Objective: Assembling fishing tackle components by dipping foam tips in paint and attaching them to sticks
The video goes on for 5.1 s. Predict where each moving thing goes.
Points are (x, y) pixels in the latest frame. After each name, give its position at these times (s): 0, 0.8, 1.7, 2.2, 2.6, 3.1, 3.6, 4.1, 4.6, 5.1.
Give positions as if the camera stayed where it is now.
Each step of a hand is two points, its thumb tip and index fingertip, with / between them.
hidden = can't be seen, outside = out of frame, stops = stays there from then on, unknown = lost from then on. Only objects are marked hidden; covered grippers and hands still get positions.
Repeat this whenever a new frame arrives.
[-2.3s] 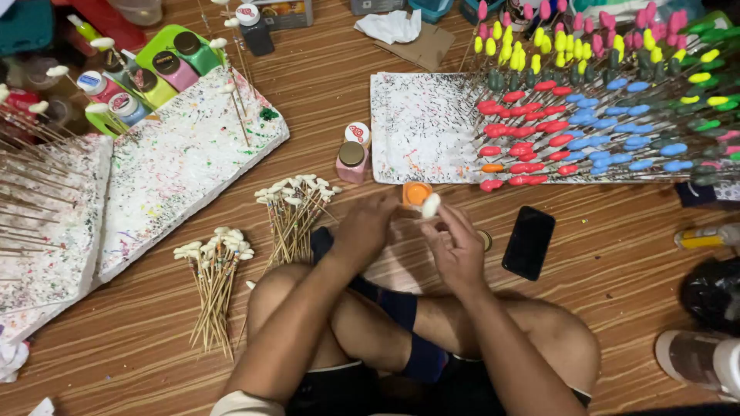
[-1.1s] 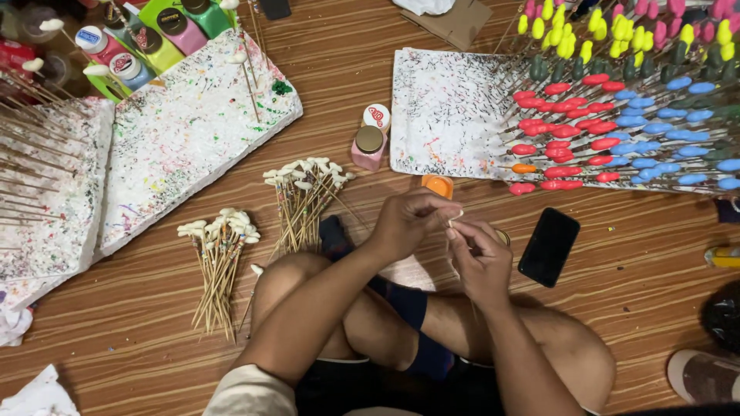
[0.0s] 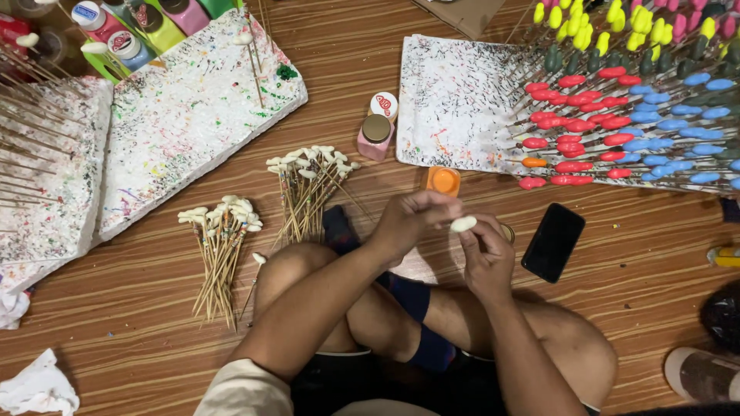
foam-tipped stick (white, then orange tip): (465, 229) (463, 232) (461, 223) (466, 252) (482, 256) (520, 217) (482, 220) (465, 217) (465, 215) (470, 229)
left hand: (455, 210)/(458, 203) (456, 221)/(461, 224) (458, 212)/(457, 201) (456, 209)/(475, 195) (454, 198)/(456, 184) (444, 183)/(433, 177) (447, 225)/(440, 225) (446, 225)/(445, 229) (445, 223)/(446, 232) (451, 199)/(454, 204)
right hand: (462, 226)/(454, 225) (461, 231)/(454, 231) (466, 227)/(455, 221) (474, 223)/(463, 215) (484, 225)/(471, 201) (529, 219)/(516, 205) (474, 213)/(469, 207) (456, 209)/(453, 205) (457, 208)/(451, 204) (470, 225)/(462, 216)

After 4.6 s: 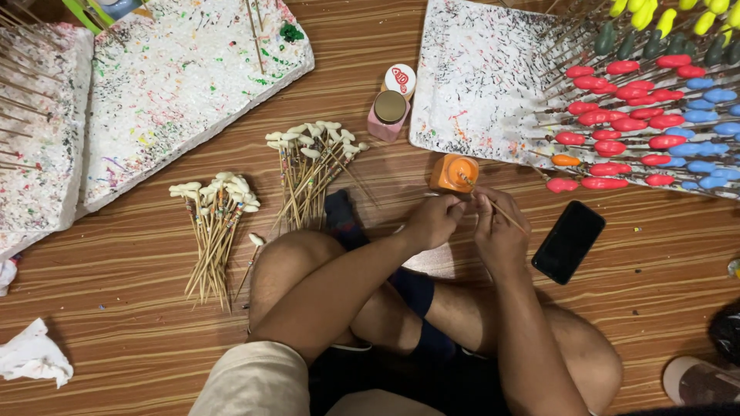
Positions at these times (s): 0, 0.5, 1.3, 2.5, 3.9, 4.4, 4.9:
foam-tipped stick (white, then orange tip): (490, 203) (493, 217) (474, 186) (471, 178) (464, 179) (459, 171) (453, 165)
open jar of orange paint: (456, 174) (456, 174) (456, 174) (465, 166) (457, 167) (448, 158) (442, 147)
left hand: (463, 207)/(463, 216) (473, 183)/(475, 187) (475, 193)/(482, 197) (451, 185)/(446, 147) (444, 183)/(436, 159) (429, 183)/(419, 150) (425, 175)/(420, 147)
right hand: (482, 195)/(475, 190) (495, 215)/(487, 204) (473, 207)/(476, 179) (477, 205)/(472, 180) (474, 204)/(466, 179) (465, 197)/(465, 174) (463, 193)/(462, 170)

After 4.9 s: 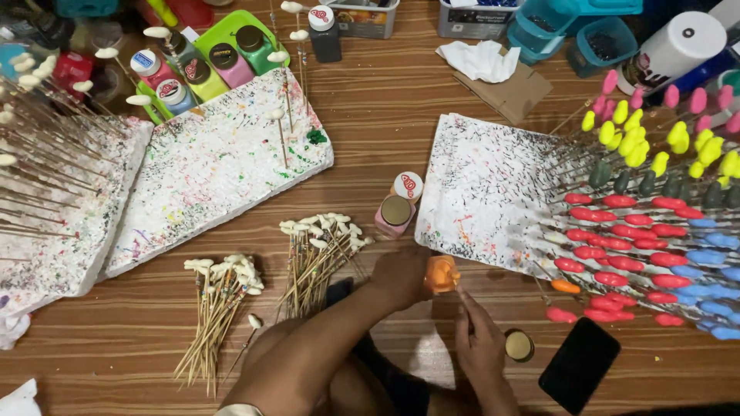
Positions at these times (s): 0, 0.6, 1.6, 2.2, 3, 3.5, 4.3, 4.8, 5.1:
foam-tipped stick (white, then orange tip): (454, 285) (451, 287) (449, 288) (451, 289) (455, 293) (459, 294) (466, 295) stops
open jar of orange paint: (441, 274) (437, 274) (437, 278) (438, 281) (439, 286) (442, 290) (447, 292) (453, 291) (452, 290)
left hand: (426, 290)/(424, 261) (421, 293)/(427, 255) (420, 298)/(425, 267) (426, 297)/(424, 269) (429, 300)/(432, 271) (432, 303)/(434, 278) (435, 302)/(438, 274) (439, 302)/(444, 272) (439, 301)/(445, 269)
right hand: (462, 315)/(462, 292) (459, 313)/(458, 289) (456, 317)/(455, 291) (459, 319)/(458, 292) (467, 317)/(461, 297) (469, 320)/(465, 301) (473, 324)/(468, 302) (476, 322)/(472, 298) (471, 326)/(468, 301)

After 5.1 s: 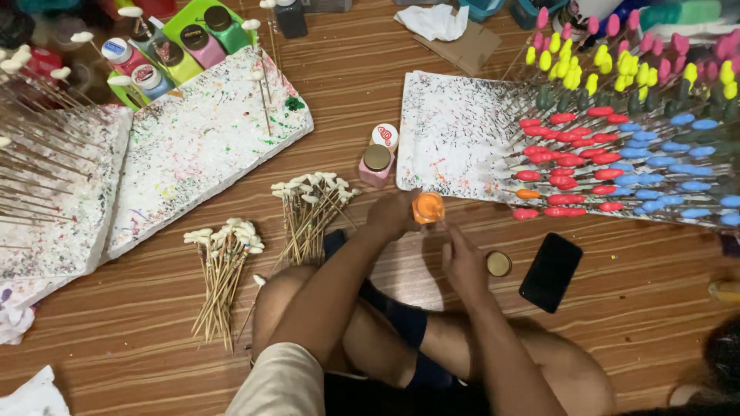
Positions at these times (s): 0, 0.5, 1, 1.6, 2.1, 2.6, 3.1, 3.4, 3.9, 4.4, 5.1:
foam-tipped stick (white, then orange tip): (443, 218) (447, 220) (446, 219) (447, 218) (446, 217) (446, 218) (453, 224) (461, 228) (462, 227) (421, 193) (182, 90)
left hand: (419, 228)/(420, 202) (420, 229)/(424, 193) (421, 228)/(422, 191) (422, 228)/(421, 189) (421, 227)/(418, 189) (415, 240)/(409, 232) (451, 238)/(451, 233) (448, 243)/(437, 254) (452, 238)/(446, 245) (402, 217)/(404, 205) (181, 102)/(182, 92)
right hand: (449, 246)/(443, 224) (449, 244)/(444, 229) (450, 244)/(443, 224) (452, 240)/(447, 221) (450, 240)/(445, 217) (451, 233)/(449, 216) (453, 240)/(456, 225) (459, 239)/(467, 230) (456, 240)/(465, 231) (422, 237)/(426, 219) (321, 115)/(318, 107)

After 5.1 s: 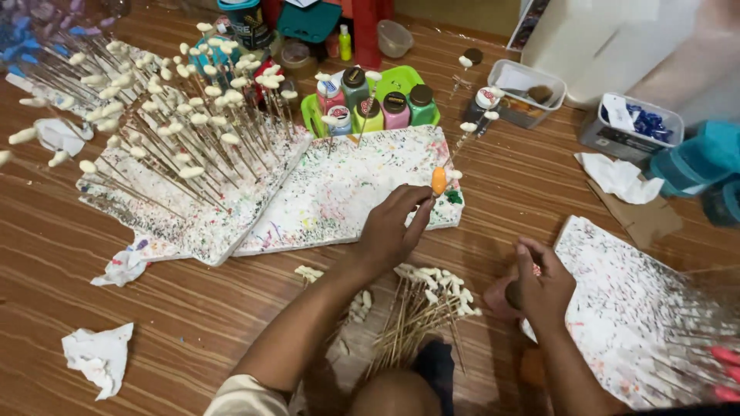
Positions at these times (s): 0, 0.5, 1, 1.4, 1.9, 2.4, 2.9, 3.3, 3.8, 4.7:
foam-tipped stick (white, then orange tip): (435, 192) (434, 117) (449, 85) (453, 86) (453, 94) (444, 95) (428, 114) (440, 141) (569, 303) (637, 383)
beaded stick with white foam tip: hidden (471, 132) (471, 132) (471, 133) (498, 114) (514, 114) (519, 134) (549, 201) (641, 354) outside
left hand: (429, 201)/(433, 192) (433, 125)/(435, 120) (447, 96)/(450, 91) (450, 96)/(451, 92) (451, 106)/(452, 99) (438, 103)/(443, 94) (419, 121)/(428, 109) (427, 147)/(435, 134) (545, 322)/(553, 303) (607, 392)/(614, 394)
right hand: (521, 248)/(521, 239) (506, 176)/(504, 169) (475, 145)/(472, 143) (465, 139)/(458, 131) (482, 129)/(482, 123) (513, 144)/(506, 137) (521, 167)/(518, 156) (547, 240)/(548, 223) (628, 408)/(613, 379) outside

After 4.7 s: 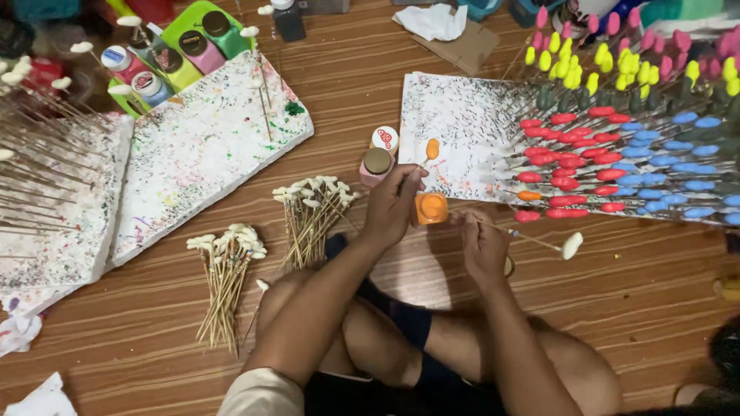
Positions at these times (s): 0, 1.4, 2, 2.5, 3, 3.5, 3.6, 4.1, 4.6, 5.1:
foam-tipped stick (white, then orange tip): (429, 157) (424, 154) (449, 189) (456, 206) (456, 206) (443, 188) (436, 180) (432, 178) (439, 192) (451, 209)
beaded stick with white foam tip: (515, 233) (488, 229) (581, 232) (582, 231) (581, 233) (552, 234) (518, 229) (496, 225) (547, 226) (558, 228)
left hand: (412, 176)/(422, 176) (414, 171)/(423, 162) (435, 197)/(446, 196) (439, 211)/(448, 212) (439, 210)/(450, 211) (428, 195)/(440, 197) (419, 191)/(436, 186) (418, 190)/(433, 182) (423, 201)/(438, 198) (435, 215)/(450, 216)
right hand: (470, 215)/(458, 213) (451, 213)/(446, 209) (548, 208)/(524, 195) (516, 210)/(509, 206) (509, 210)/(502, 207) (491, 203)/(482, 201) (464, 208)/(458, 206) (447, 212)/(442, 207) (490, 201)/(484, 198) (519, 214)/(509, 209)

